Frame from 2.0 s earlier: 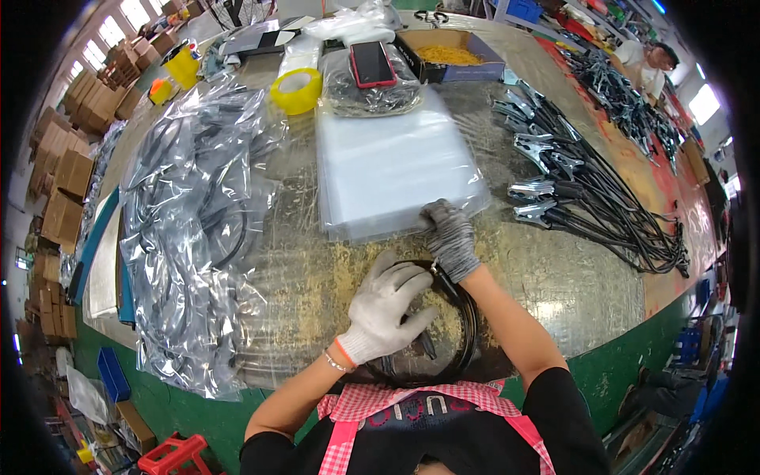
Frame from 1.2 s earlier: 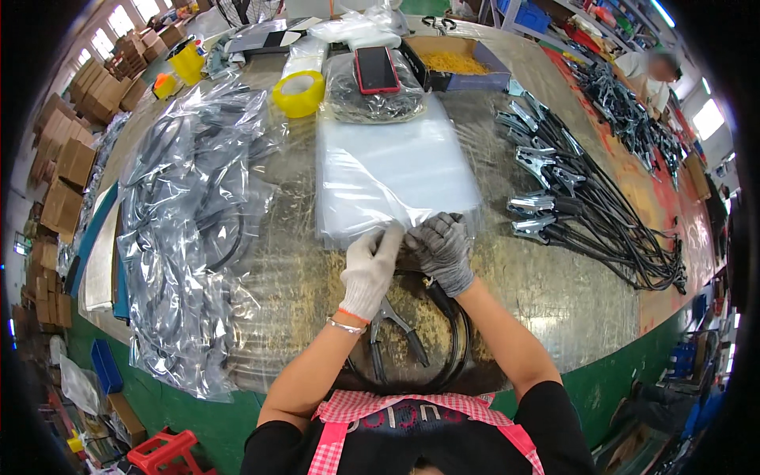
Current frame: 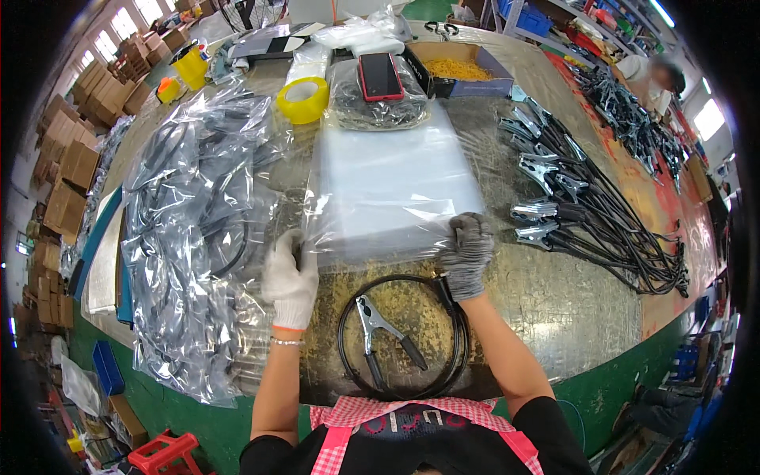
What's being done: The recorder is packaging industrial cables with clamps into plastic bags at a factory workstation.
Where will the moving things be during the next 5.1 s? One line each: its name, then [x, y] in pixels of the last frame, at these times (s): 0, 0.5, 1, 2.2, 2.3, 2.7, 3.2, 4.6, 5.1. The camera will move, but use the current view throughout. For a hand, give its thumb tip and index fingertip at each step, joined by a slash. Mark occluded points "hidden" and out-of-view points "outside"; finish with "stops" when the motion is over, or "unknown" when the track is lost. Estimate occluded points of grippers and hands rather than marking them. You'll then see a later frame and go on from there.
black cable with metal clamp: [401, 336] [401, 336] [405, 339] [178, 350] [172, 354] hidden hidden hidden hidden
clear plastic bag: [386, 192] [393, 227] [415, 297] [187, 349] [185, 349] hidden hidden hidden hidden
black cable with metal clamp: hidden hidden hidden hidden hidden [587, 244] [618, 233] [412, 277] [409, 318]
left hand: [304, 240]/[297, 233] [339, 281]/[353, 265] [346, 340]/[362, 331] [183, 330]/[169, 328] [210, 330]/[196, 331] [347, 308]/[348, 305] [347, 303]/[349, 292] [420, 359]/[409, 342] [369, 354]/[365, 336]
right hand: [448, 232]/[452, 222] [450, 284]/[440, 278] [470, 337]/[446, 345] [547, 244]/[559, 229] [558, 262]/[573, 249] [549, 243]/[562, 228] [604, 218]/[606, 210] [499, 219]/[467, 236] [436, 286]/[440, 258]

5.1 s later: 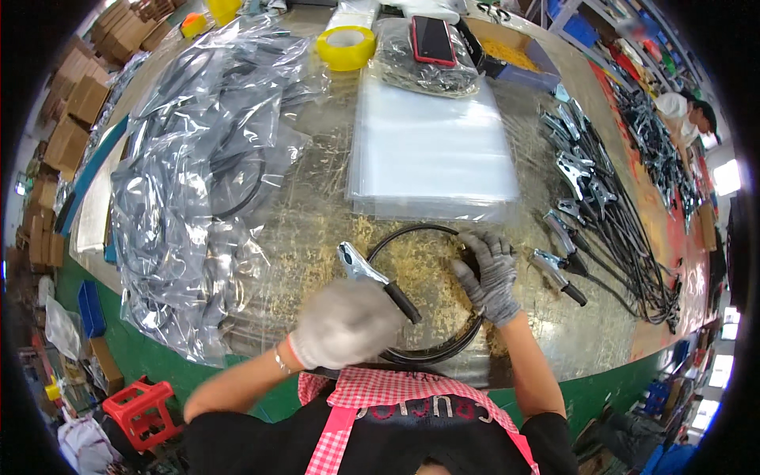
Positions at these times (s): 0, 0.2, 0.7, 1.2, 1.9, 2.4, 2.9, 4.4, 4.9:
black cable with metal clamp: [422, 293] [403, 297] [412, 305] [420, 312] [412, 317] [412, 317] [421, 311] [184, 280] hidden
clear plastic bag: [432, 152] [432, 152] [437, 153] [435, 151] [426, 168] [423, 192] [421, 269] [193, 279] hidden
black cable with metal clamp: [590, 277] [590, 277] [590, 277] [590, 277] [590, 277] [590, 277] [590, 277] [602, 284] [493, 280]
left hand: [379, 328]/[379, 308] [397, 298]/[397, 266] [423, 291]/[434, 254] [434, 280]/[424, 235] [361, 205]/[351, 201] [361, 253]/[372, 231] [380, 304]/[382, 293] [174, 254]/[167, 254] [412, 296]/[424, 266]
right hand: [455, 264]/[463, 235] [438, 271]/[443, 239] [439, 230]/[438, 209] [443, 215]/[450, 210] [457, 228]/[471, 211] [457, 269]/[451, 257] [480, 308]/[455, 306] [603, 274]/[603, 268] [515, 275]/[510, 263]

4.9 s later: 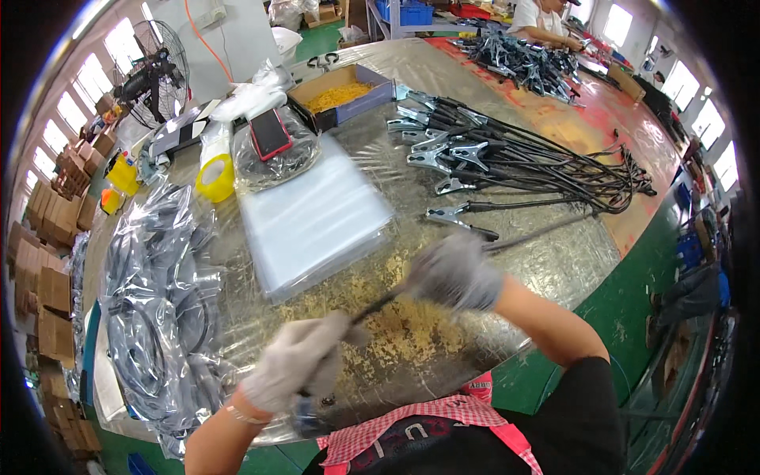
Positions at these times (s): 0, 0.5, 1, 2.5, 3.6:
black cable with metal clamp: [386, 299] [338, 276] [370, 332] [358, 358] [355, 360]
left hand: [319, 345]/[320, 319] [284, 329]/[274, 301] [396, 383]/[365, 384] [361, 340]/[345, 313] [283, 275]/[275, 271]
right hand: [420, 280]/[413, 273] [348, 344]/[328, 321] [400, 245]/[376, 265] [339, 267]/[343, 261] [331, 283]/[336, 267]

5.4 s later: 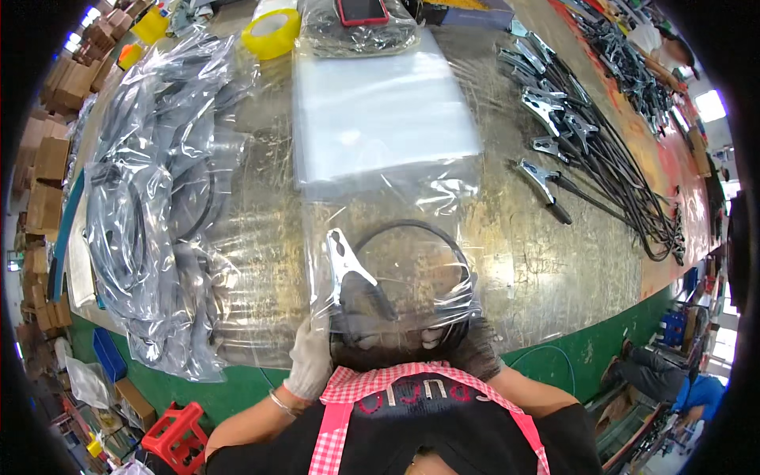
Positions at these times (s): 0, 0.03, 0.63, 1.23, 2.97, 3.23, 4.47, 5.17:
black cable with metal clamp: [401, 287] [401, 286] [397, 212] [87, 187] [121, 230] stops
clear plastic bag: [392, 255] [390, 253] [409, 233] [99, 171] [132, 235] stops
black cable with metal clamp: [590, 199] [590, 199] [590, 199] [587, 209] [414, 339] [401, 222] [404, 287] [394, 294]
clear plastic bag: hidden hidden hidden [354, 117] [354, 117] [354, 117] [386, 118] [374, 119]
left hand: [328, 301]/[339, 296] [329, 310]/[339, 306] [285, 305]/[296, 268] [37, 273]/[38, 250] [406, 230]/[426, 235] [437, 317]/[397, 307] [408, 279]/[413, 234] [382, 182]/[379, 196]
right hand: [474, 280]/[445, 291] [468, 291]/[444, 302] [566, 254]/[557, 232] [570, 208]/[576, 192] [522, 224]/[510, 184] [516, 186]/[488, 183] [412, 209]/[405, 191] [416, 180]/[416, 172]

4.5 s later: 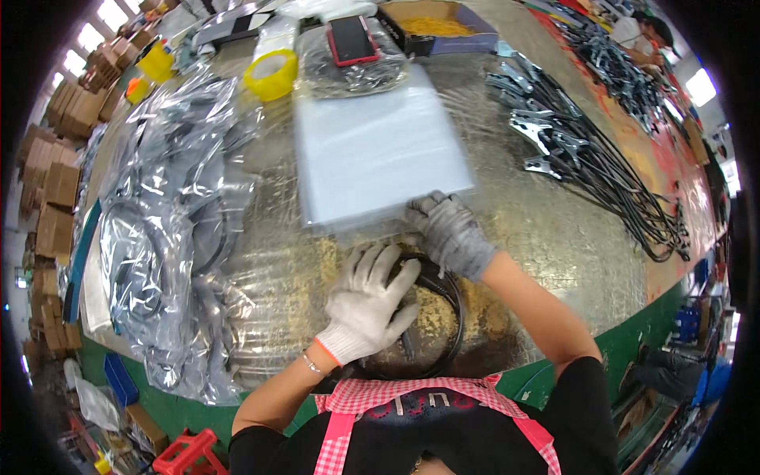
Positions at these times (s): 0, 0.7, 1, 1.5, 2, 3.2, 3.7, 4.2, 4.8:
black cable with metal clamp: [404, 315] [394, 321] [394, 321] [394, 321] [394, 321] [183, 228] [261, 152] [270, 140] [259, 147]
clear plastic bag: [380, 157] [368, 161] [372, 158] [369, 164] [378, 218] [213, 182] [268, 149] [276, 140] [266, 147]
black cable with metal clamp: hidden hidden hidden hidden hidden [605, 209] [605, 209] [608, 200] [607, 226]
left hand: [410, 307]/[412, 265] [380, 218]/[379, 231] [356, 217]/[365, 243] [317, 214]/[306, 206] [335, 299]/[338, 269] [171, 181]/[156, 159] [287, 185]/[274, 156] [256, 178]/[242, 157] [313, 255]/[302, 229]
right hand: [411, 240]/[404, 223] [411, 214]/[411, 207] [389, 221]/[395, 213] [417, 211]/[425, 200] [452, 268]/[431, 266] [529, 234]/[514, 221] [491, 245]/[487, 237] [566, 204]/[584, 194] [535, 211]/[530, 199]

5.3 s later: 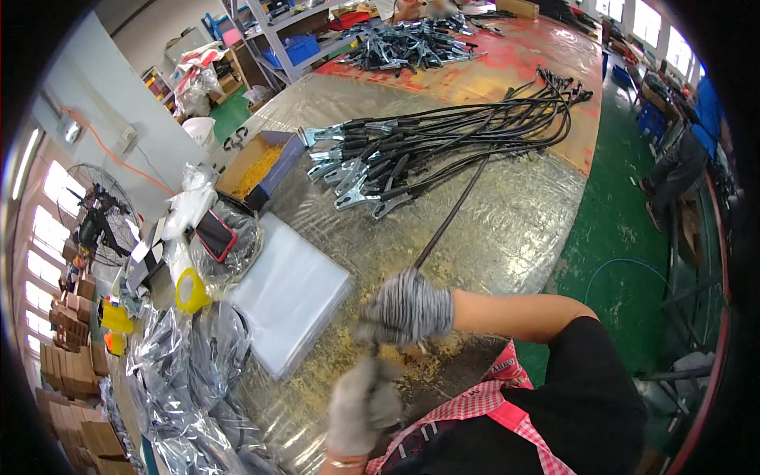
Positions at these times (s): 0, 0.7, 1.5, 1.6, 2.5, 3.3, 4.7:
black cable with metal clamp: [422, 261] [291, 377] [353, 393] [357, 393] [358, 396] [364, 398] [373, 396]
clear plastic bag: [289, 294] [289, 294] [289, 294] [289, 294] [290, 300] [285, 310] [339, 355]
left hand: [352, 378]/[369, 384] [290, 434]/[284, 417] [325, 392]/[303, 379] [355, 384]/[332, 363] [334, 364]/[322, 361] [283, 358]/[274, 366] [355, 423]/[346, 413]
right hand: [370, 325]/[369, 310] [300, 332]/[308, 319] [361, 337]/[355, 326] [359, 336]/[351, 324] [326, 320]/[327, 316] [321, 339]/[323, 326] [407, 328]/[403, 340]

